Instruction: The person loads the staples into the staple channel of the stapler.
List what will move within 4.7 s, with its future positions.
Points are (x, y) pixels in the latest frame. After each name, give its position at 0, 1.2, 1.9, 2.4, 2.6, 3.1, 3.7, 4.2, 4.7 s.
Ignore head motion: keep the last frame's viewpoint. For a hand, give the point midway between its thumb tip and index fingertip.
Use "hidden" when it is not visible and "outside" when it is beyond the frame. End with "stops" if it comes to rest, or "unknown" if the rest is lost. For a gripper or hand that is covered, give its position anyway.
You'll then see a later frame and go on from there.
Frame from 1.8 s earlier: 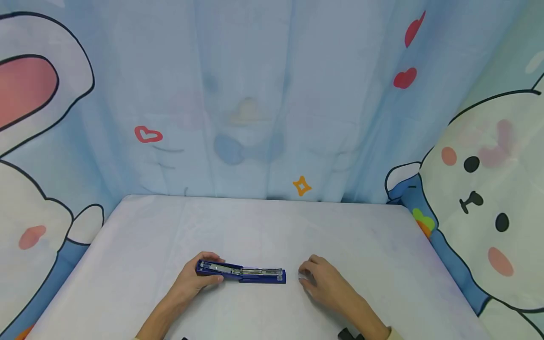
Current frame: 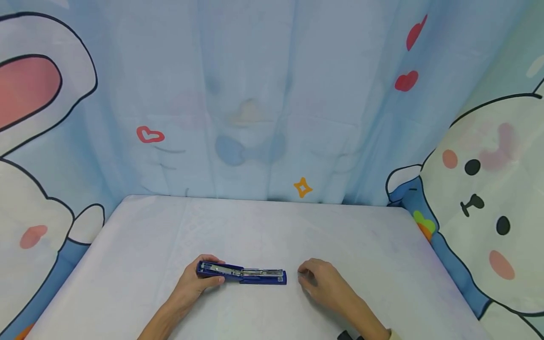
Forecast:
silver strip of staples: (301, 274) (293, 271) (290, 271) (288, 271) (287, 271) (284, 271) stops
right hand: (313, 274) (305, 270) (302, 271) (300, 270) (299, 270) (296, 269) stops

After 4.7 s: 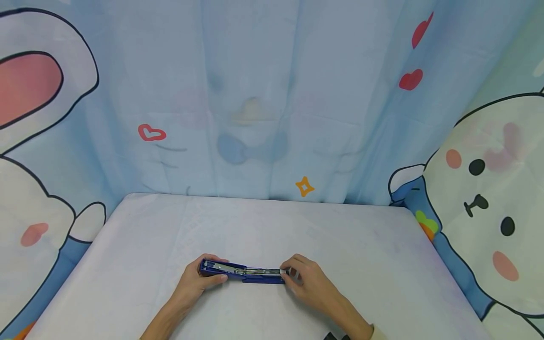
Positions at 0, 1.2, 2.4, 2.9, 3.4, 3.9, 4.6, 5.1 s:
left hand: (242, 264) (242, 265) (242, 264) (243, 264) (246, 262) (251, 260) (257, 261) (259, 260)

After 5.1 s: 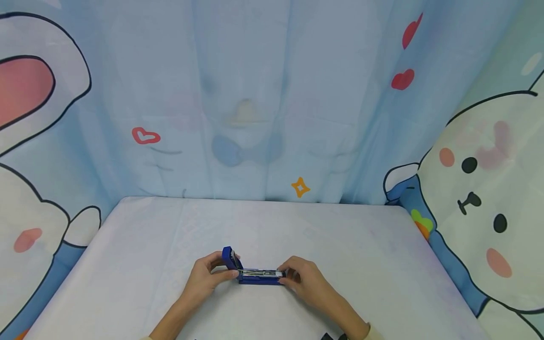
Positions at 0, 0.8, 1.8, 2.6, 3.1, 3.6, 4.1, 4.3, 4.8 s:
blue stapler: (250, 274) (254, 274) (259, 274) (260, 273) stops
left hand: (255, 261) (259, 260) (265, 262) (268, 262) (271, 262) (272, 263) stops

